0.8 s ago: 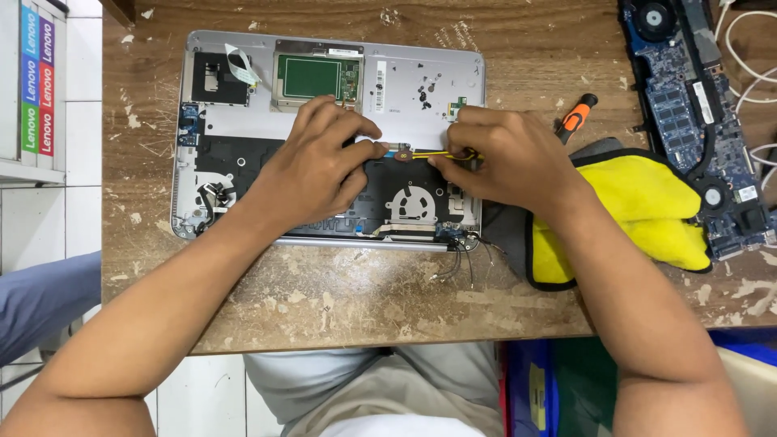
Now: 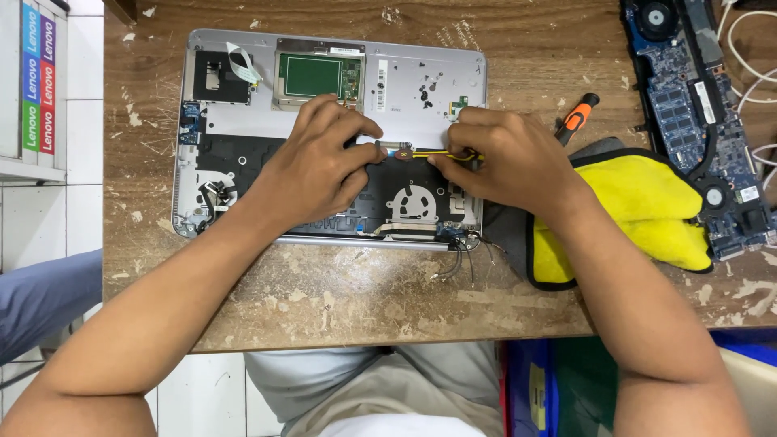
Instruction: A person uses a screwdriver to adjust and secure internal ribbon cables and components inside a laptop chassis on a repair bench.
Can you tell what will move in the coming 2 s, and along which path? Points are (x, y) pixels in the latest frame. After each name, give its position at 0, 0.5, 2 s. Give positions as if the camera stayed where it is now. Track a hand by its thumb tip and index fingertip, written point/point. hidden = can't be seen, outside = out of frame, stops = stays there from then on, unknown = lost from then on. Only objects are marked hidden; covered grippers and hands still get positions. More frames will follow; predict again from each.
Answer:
thin yellow screwdriver: (437, 154) (432, 152) (411, 147)
right hand: (443, 156)/(460, 161) (437, 155)/(458, 159) (414, 150)/(435, 156)

